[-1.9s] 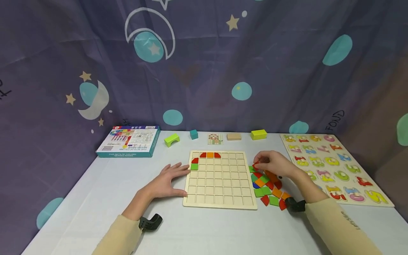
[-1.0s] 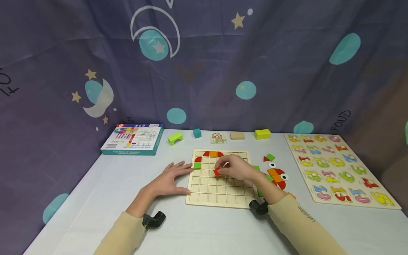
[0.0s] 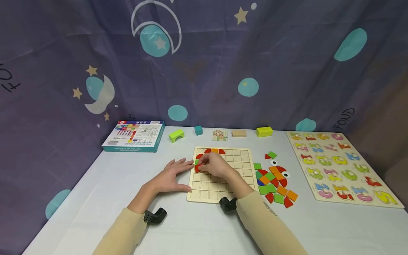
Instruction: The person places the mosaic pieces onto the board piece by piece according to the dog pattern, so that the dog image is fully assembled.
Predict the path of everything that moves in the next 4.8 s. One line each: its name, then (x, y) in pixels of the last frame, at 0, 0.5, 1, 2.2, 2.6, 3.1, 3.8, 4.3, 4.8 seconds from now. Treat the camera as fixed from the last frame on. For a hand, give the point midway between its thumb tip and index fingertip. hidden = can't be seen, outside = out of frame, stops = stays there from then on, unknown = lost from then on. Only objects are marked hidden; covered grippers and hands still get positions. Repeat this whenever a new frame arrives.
white round eye tile: (273, 163) (273, 163) (273, 163) (273, 163) (273, 163) (273, 163) (275, 163) (272, 163) (258, 162)
right hand: (204, 168) (204, 169) (204, 168) (251, 169) (270, 160) (279, 162) (279, 164) (277, 162) (262, 160)

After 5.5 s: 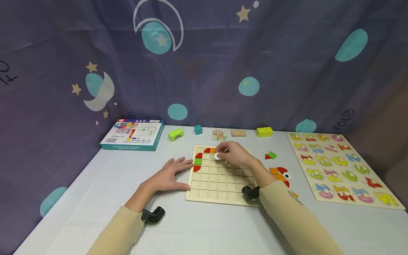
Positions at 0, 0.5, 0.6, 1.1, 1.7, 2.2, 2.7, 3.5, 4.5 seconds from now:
white round eye tile: (218, 157) (208, 155) stops
right hand: (223, 155) (212, 154) (212, 154) (212, 156) (221, 153) (261, 158) (285, 168) (291, 177) (289, 174)

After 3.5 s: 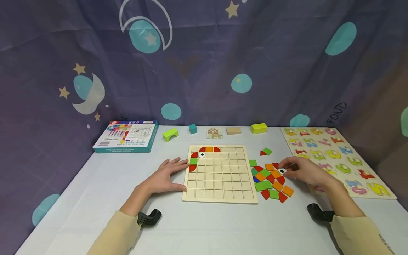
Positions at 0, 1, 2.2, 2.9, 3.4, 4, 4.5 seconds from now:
white round eye tile: (282, 171) (280, 167) (223, 154) (217, 155) stops
right hand: (286, 173) (284, 170) (227, 156) (223, 157) (222, 157) (230, 152) (260, 149)

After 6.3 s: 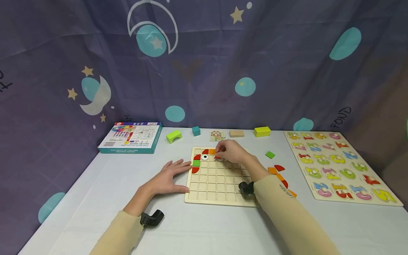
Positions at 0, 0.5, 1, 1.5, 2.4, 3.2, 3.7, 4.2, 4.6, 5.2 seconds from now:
red quarter-circle tile: (279, 168) (279, 168) (279, 168) (279, 168) (279, 168) (279, 168) (279, 168) (280, 169) (253, 162) (227, 164)
right hand: (222, 155) (217, 156) (217, 159) (223, 156) (274, 152) (278, 160) (282, 169) (282, 166) (257, 160) (231, 162)

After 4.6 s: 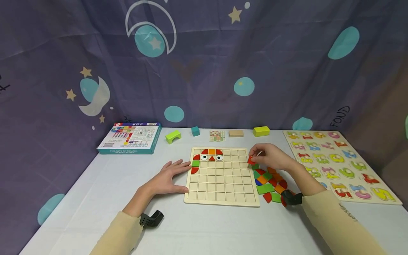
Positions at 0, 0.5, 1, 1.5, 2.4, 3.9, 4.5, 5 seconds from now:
red quarter-circle tile: (252, 161) (226, 164) (219, 164) stops
red quarter-circle tile: hidden hidden hidden hidden (261, 171) (253, 172) (246, 177) (232, 171)
right hand: (256, 159) (230, 162) (225, 164) (230, 164) (264, 174) (256, 172) (252, 176) (238, 170)

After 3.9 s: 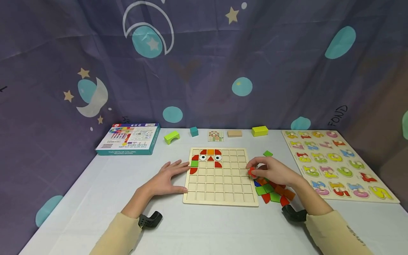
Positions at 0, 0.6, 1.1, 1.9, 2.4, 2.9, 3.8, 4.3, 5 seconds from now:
red quarter-circle tile: (252, 172) (245, 177) (230, 171) (219, 172) stops
right hand: (255, 172) (250, 176) (236, 170) (225, 171) (225, 172) (234, 165) (259, 163) (258, 164) (278, 176)

